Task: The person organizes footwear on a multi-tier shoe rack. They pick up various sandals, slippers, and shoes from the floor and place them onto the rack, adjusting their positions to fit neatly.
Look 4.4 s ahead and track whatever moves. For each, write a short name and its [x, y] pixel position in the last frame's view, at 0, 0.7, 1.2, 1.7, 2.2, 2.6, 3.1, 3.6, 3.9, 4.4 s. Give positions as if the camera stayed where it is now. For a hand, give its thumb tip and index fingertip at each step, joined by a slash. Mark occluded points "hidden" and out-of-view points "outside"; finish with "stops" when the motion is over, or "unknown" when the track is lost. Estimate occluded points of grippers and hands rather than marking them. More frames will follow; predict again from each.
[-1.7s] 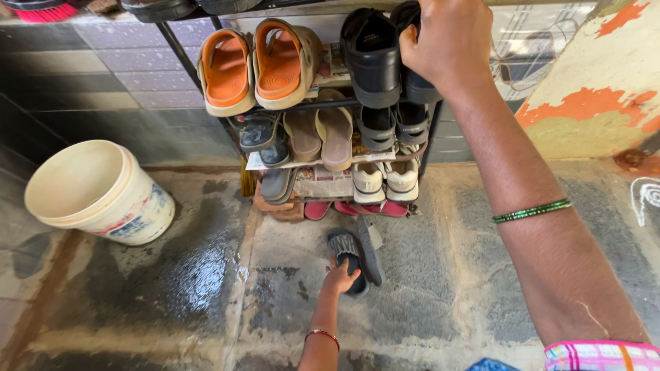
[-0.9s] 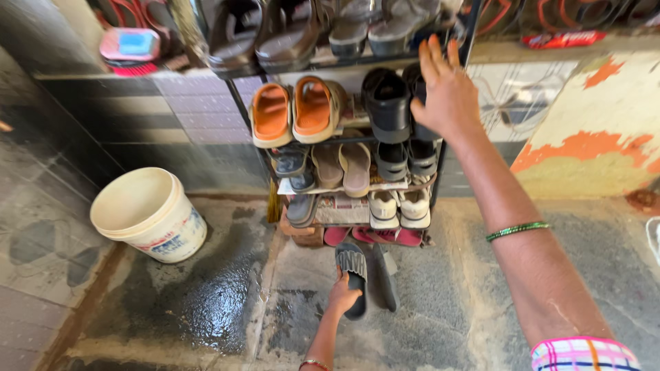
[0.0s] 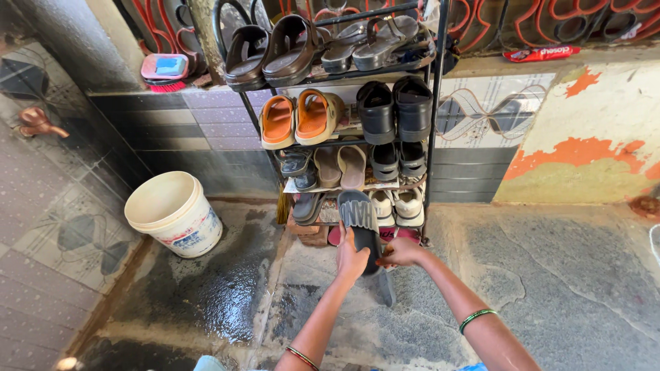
grey slide sandal: [359, 229] [367, 157] [411, 2] [414, 13] [422, 19] [422, 19] [425, 15] [410, 7] [414, 9] [414, 20]
left hand: [366, 249]/[348, 223] [385, 216]/[390, 189] [405, 47]/[418, 24] [402, 45]/[406, 11] [387, 55]/[344, 23] [400, 71]/[357, 41] [416, 73]/[432, 62] [408, 45]/[408, 47] [428, 61]/[428, 57] [406, 92]/[433, 52]
right hand: [377, 264]/[387, 265] [396, 195]/[387, 190] [453, 148]/[446, 132] [452, 152]/[446, 138] [449, 151]/[441, 137] [448, 152]/[440, 139] [449, 153]/[443, 142] [448, 155]/[443, 144] stops

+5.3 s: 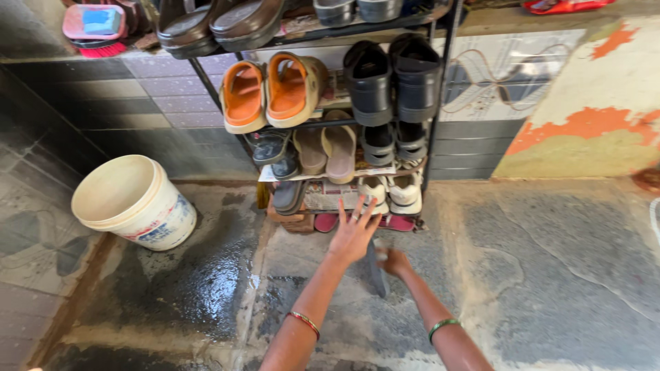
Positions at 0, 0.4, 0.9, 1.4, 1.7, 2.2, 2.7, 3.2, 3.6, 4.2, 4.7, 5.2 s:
grey slide sandal: [376, 268] [371, 257] [342, 273] [322, 248] [309, 225] [288, 145] outside outside outside stops
left hand: [365, 236]/[379, 214] [343, 260]/[357, 240] [343, 284]/[336, 247] [329, 253]/[322, 233] [321, 249]/[320, 230] [309, 244]/[282, 230] [313, 238]/[308, 228] [320, 243]/[320, 234] [324, 244]/[324, 236] [340, 248]/[342, 239] stops
right hand: [374, 263]/[374, 249] [368, 287]/[369, 278] [345, 256]/[346, 234] [334, 247]/[329, 230] [346, 246]/[329, 224] [359, 198]/[336, 195] outside [357, 6]/outside [437, 4]/outside [419, 40]/outside [401, 9]/outside [373, 17]/[358, 2]

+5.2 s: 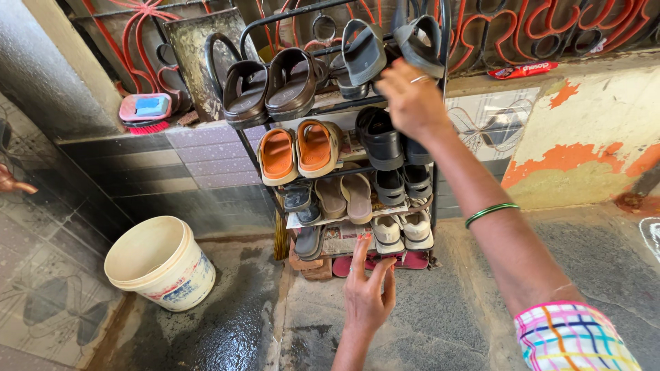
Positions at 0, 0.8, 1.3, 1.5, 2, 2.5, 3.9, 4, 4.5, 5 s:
grey slide sandal: [421, 45] [423, 43] [402, 37] [403, 39] [413, 39] [423, 57] [423, 57] [423, 57] [423, 57] hidden
grey slide sandal: [363, 52] [363, 52] [363, 52] [363, 52] [363, 52] [360, 51] [377, 70] stops
left hand: [388, 270]/[390, 262] [390, 272]/[391, 263] [390, 272]/[392, 261] [391, 273]/[394, 263] [395, 275]/[398, 267] [399, 273]/[400, 266] [366, 258]/[367, 244] [353, 254]/[357, 241] [349, 244]/[352, 236] [324, 248]/[342, 224]
right hand: [394, 91]/[382, 83] [426, 81]/[417, 70] [400, 71]/[405, 61] [396, 84]/[399, 74] [431, 72]/[437, 74] [358, 103]/[334, 91] [383, 157]/[367, 110] [381, 157]/[368, 109] [372, 159]/[366, 115] [366, 259]/[368, 256]

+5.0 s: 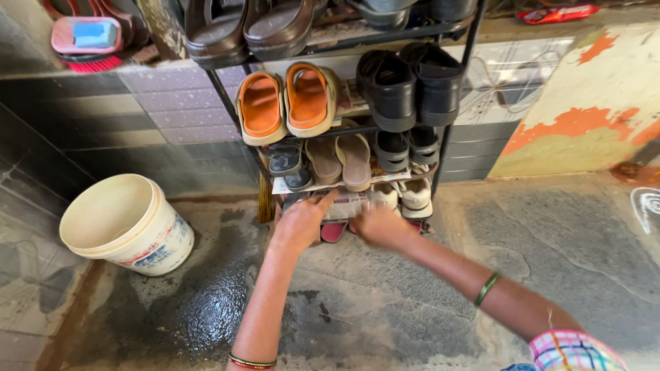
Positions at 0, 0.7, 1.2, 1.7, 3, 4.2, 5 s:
pink flip-flop: [332, 232] [332, 232] [332, 232] [343, 236] [340, 283] [337, 291] [337, 291]
pink flip-flop: [410, 227] [410, 227] [371, 216] [390, 221] [392, 290] [370, 272] [370, 272]
left hand: [314, 218]/[335, 190] [329, 247]/[334, 247] [349, 253]/[354, 234] [358, 261]/[354, 235] [337, 310]/[314, 304] [339, 242]/[332, 215] [322, 218]/[325, 187]
right hand: [360, 228]/[362, 224] [385, 249]/[376, 240] [389, 254]/[383, 235] [391, 271]/[387, 249] [419, 298]/[425, 273] [398, 279]/[410, 258] [365, 180]/[367, 188]

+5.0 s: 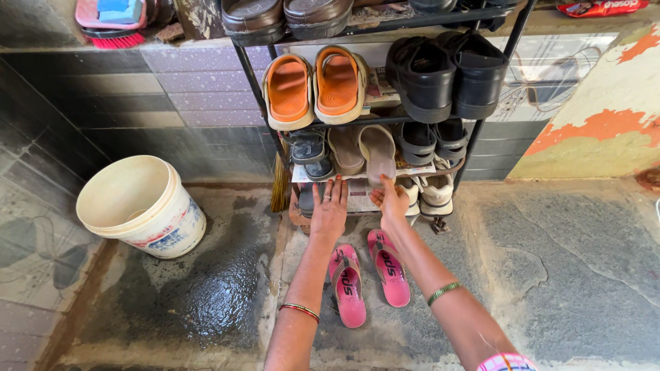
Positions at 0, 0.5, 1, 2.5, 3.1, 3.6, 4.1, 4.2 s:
beige slide sandal: [378, 158] [385, 231] [372, 209] [367, 199] stops
beige slide sandal: [345, 149] [345, 149] [345, 149] [349, 158] [358, 248] [345, 204] [342, 200] [341, 199]
left hand: [337, 212]/[342, 180] [333, 212]/[342, 180] [331, 208]/[342, 181] [324, 226]/[306, 217] [345, 280]/[350, 276] [337, 256]/[337, 231] [332, 260]/[331, 235] [333, 260]/[331, 236]
right hand: [384, 176]/[385, 185] [401, 277]/[397, 273] [379, 232]/[371, 226] [363, 165]/[363, 169] [376, 288]/[373, 275] [355, 220]/[355, 214] [348, 211]/[362, 206] [349, 214]/[360, 206]

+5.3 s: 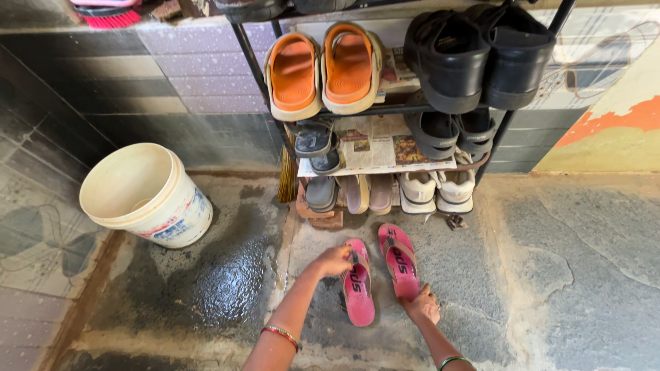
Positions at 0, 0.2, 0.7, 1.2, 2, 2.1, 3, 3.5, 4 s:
pink flip-flop: [399, 263] [400, 262] [414, 293] [411, 285] [417, 209] [409, 187] [392, 140] stops
left hand: [352, 267]/[352, 246] [350, 273]/[351, 253] [362, 282]/[369, 271] [388, 285]/[386, 290] [412, 267]/[396, 243] [410, 266]/[387, 239] [412, 270]/[409, 254] [424, 274]/[421, 260] [378, 299]/[365, 285]
right hand: [398, 297]/[429, 285] [401, 294]/[416, 289] [420, 310]/[420, 312] [415, 271]/[413, 282] [426, 250]/[423, 247] [416, 233]/[414, 230] [433, 162]/[445, 152] [491, 100]/[466, 42] [461, 127]/[460, 47]

